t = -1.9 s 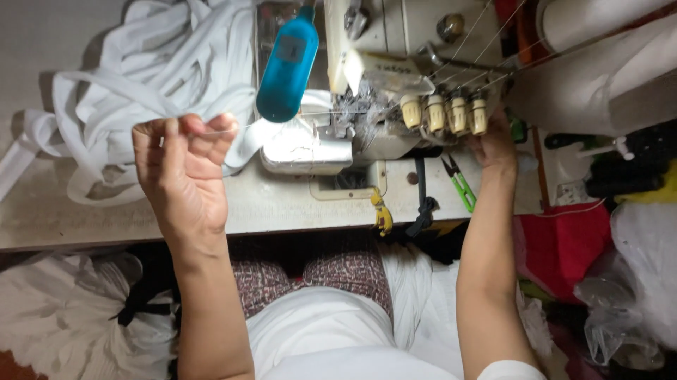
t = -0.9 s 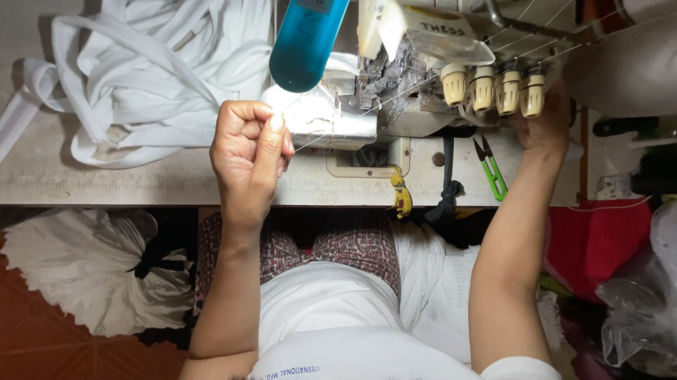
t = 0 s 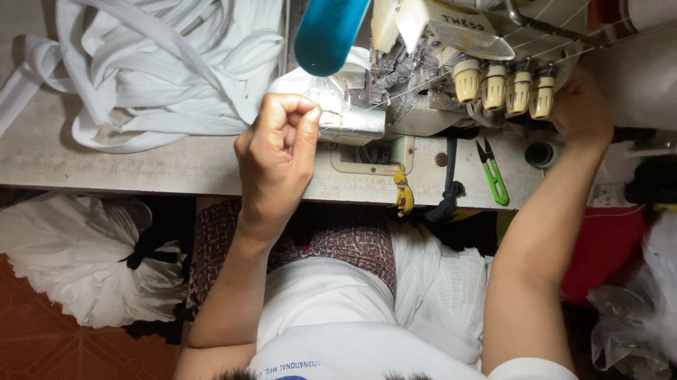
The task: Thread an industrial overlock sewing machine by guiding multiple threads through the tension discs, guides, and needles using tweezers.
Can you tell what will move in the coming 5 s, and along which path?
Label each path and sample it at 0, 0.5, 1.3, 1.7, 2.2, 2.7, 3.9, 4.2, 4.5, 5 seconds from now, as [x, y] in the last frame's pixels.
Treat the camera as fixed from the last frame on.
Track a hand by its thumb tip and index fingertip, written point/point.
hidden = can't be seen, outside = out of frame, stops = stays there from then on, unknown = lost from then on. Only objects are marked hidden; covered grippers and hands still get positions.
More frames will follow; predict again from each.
metal tweezers: hidden hidden [431, 119] [458, 128] [468, 133] [453, 220] [491, 226] [488, 182] [500, 204] [416, 236]
green thread snips: [492, 171] [492, 171] [492, 171] [492, 171] [492, 171] [492, 171] [492, 171] [494, 166] [487, 187] [396, 215]
white thread strand: [376, 106] [387, 105] [386, 146] [386, 142] [387, 139] [416, 133] [415, 132] [416, 130] [410, 132] [409, 137]
left hand: [313, 113]/[312, 116] [352, 130]/[339, 133] [348, 195]/[342, 200] [352, 192]/[349, 200] [353, 199]/[350, 206] [397, 205]/[384, 213] [393, 199]/[392, 150] [412, 209]/[420, 171] [407, 193]/[409, 186] [390, 176]/[392, 178]
right hand: [538, 85]/[529, 90] [592, 53]/[575, 58] [417, 100]/[431, 104] [442, 109]/[456, 111] [455, 112]/[467, 115] [426, 195]/[434, 197] [471, 196]/[454, 196] [493, 174]/[511, 167] [497, 189]/[493, 189] [400, 221]/[380, 222]

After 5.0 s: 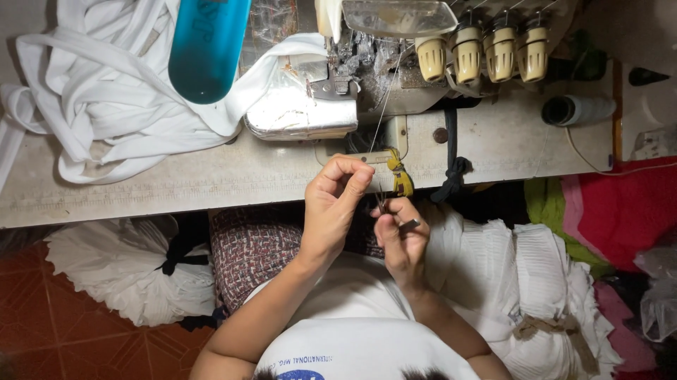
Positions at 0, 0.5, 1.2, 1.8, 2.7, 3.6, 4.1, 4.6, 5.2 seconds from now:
metal tweezers: [407, 226] [402, 220] [409, 217] [515, 127] [453, 196] [465, 181] [437, 116] [431, 114] [433, 108]
green thread snips: [384, 206] [379, 194] [392, 192] [503, 129] [478, 140] [478, 140] hidden hidden hidden
white thread strand: [381, 121] [385, 122] [393, 116] [373, 108] [400, 94] [400, 81] [375, 89] [368, 90] [372, 86]
left hand: [366, 168]/[370, 169] [367, 169]/[371, 170] [378, 170]/[385, 172] [371, 167]/[376, 174] [373, 135]/[393, 129] [330, 153]/[361, 98] [242, 165]/[243, 162] [239, 160]/[248, 153] [239, 154]/[250, 152]
right hand: [385, 214]/[370, 214] [383, 196]/[372, 208] [392, 196]/[388, 201] [525, 128]/[524, 128] [437, 199]/[463, 194] [445, 175]/[463, 179] [428, 105]/[437, 114] [421, 103]/[430, 111] [422, 99]/[434, 105]

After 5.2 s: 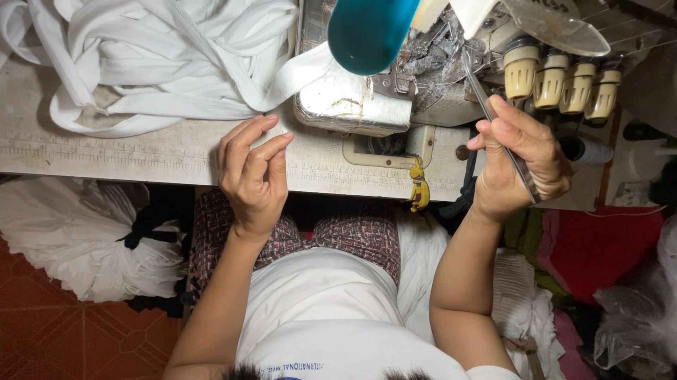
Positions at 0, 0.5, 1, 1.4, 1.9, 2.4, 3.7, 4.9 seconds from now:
metal tweezers: [499, 129] [499, 125] [498, 124] [502, 123] [506, 124] [499, 122] [491, 127] [491, 244]
white thread strand: [439, 93] [438, 91] [437, 91] [438, 91] [438, 91] [436, 90] [442, 81] [404, 89]
left hand: [278, 136]/[290, 136] [279, 135]/[289, 135] [279, 135]/[289, 135] [280, 135]/[288, 134] [281, 136]/[289, 134] [282, 136]/[290, 135] [282, 135]/[290, 134] [305, 144]/[303, 145]
right hand: [489, 117]/[501, 126] [487, 115]/[499, 125] [486, 116]/[499, 124] [490, 116]/[502, 127] [492, 121]/[508, 128] [486, 114]/[500, 124] [483, 122]/[497, 128] [471, 241]/[491, 239]

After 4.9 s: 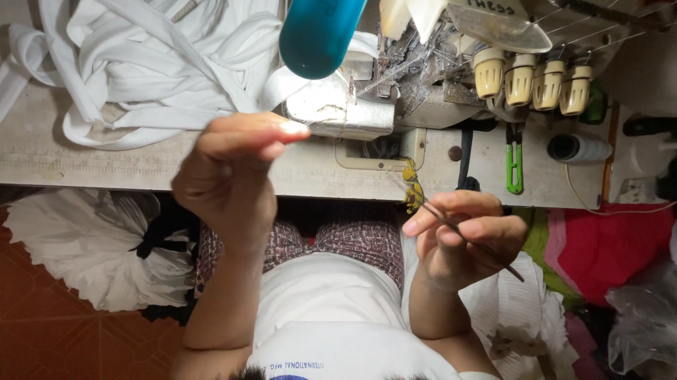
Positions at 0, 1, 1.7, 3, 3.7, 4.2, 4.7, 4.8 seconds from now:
metal tweezers: [465, 237] [353, 192] [355, 191] [497, 153] [488, 137] [511, 139] [506, 152] [504, 154]
white thread strand: [365, 92] [318, 103] [324, 121] [424, 85] [420, 88] [423, 76] stops
left hand: [275, 145]/[276, 147] [244, 136]/[245, 134] [220, 132]/[223, 133] [423, 114]/[399, 116] [413, 122]/[406, 122] [402, 104]/[399, 61] [400, 97]/[402, 100] [401, 97]/[400, 102]
right hand: [446, 235]/[466, 232] [316, 190]/[344, 194] [324, 194]/[344, 194] [483, 126]/[498, 145] [462, 109]/[484, 126] [492, 127]/[524, 139] [479, 140]/[510, 144] [475, 141]/[507, 145]

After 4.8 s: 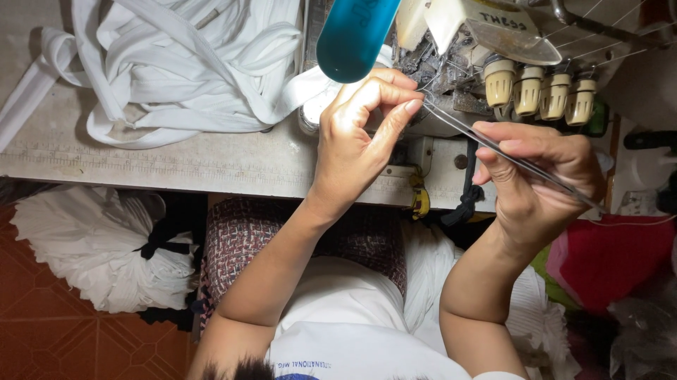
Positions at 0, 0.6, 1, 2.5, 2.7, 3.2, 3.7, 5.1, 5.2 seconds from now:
metal tweezers: [512, 157] [509, 159] [508, 140] [492, 138] [486, 142] [479, 141] [496, 142] [483, 135] [489, 140]
white thread strand: [432, 82] [428, 90] [434, 82] [428, 86] [426, 86] [426, 84] [435, 68] [420, 61] [423, 63]
left hand: [415, 101]/[413, 106] [411, 104]/[414, 86] [410, 103]/[413, 98] [404, 88]/[408, 68] [404, 87]/[408, 70] [412, 85]/[414, 65] [422, 62]/[417, 69] [356, 63]/[358, 63] [370, 68]/[368, 62]
right hand: [485, 145]/[515, 149] [483, 145]/[510, 152] [486, 112]/[506, 130] [461, 96]/[478, 116] [462, 99]/[464, 118] [451, 98]/[458, 117] [457, 108]/[483, 118] [467, 109]/[481, 124] [474, 114]/[487, 131]

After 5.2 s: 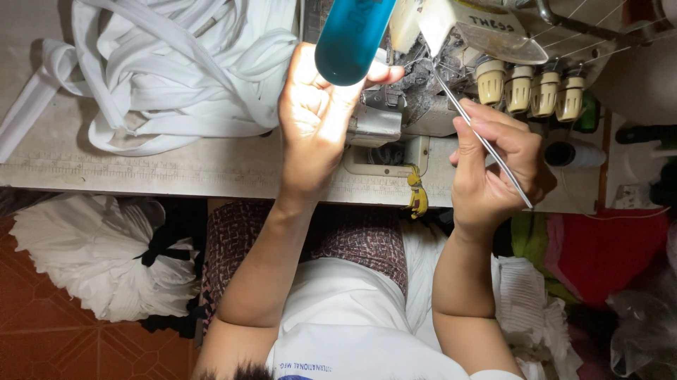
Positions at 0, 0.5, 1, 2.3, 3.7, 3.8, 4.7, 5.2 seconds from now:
metal tweezers: [481, 138] [486, 153] [481, 152] [476, 203] [461, 129] [459, 125] [463, 121] [472, 125]
white thread strand: [415, 65] [420, 79] [415, 67] [423, 100] [409, 80] [408, 80] [408, 77] [418, 70]
left hand: [363, 71]/[361, 66] [378, 82]/[381, 78] [357, 78]/[355, 56] [397, 132]/[409, 115] [369, 114]/[372, 85] [371, 113]/[373, 84] [387, 95]/[391, 76] [406, 81]/[400, 87]
right hand: [466, 113]/[479, 129] [466, 129]/[481, 145] [465, 135]/[485, 147] [465, 198]/[486, 207] [456, 105]/[457, 126] [452, 105]/[456, 123] [452, 91]/[458, 111] [456, 90]/[464, 107]

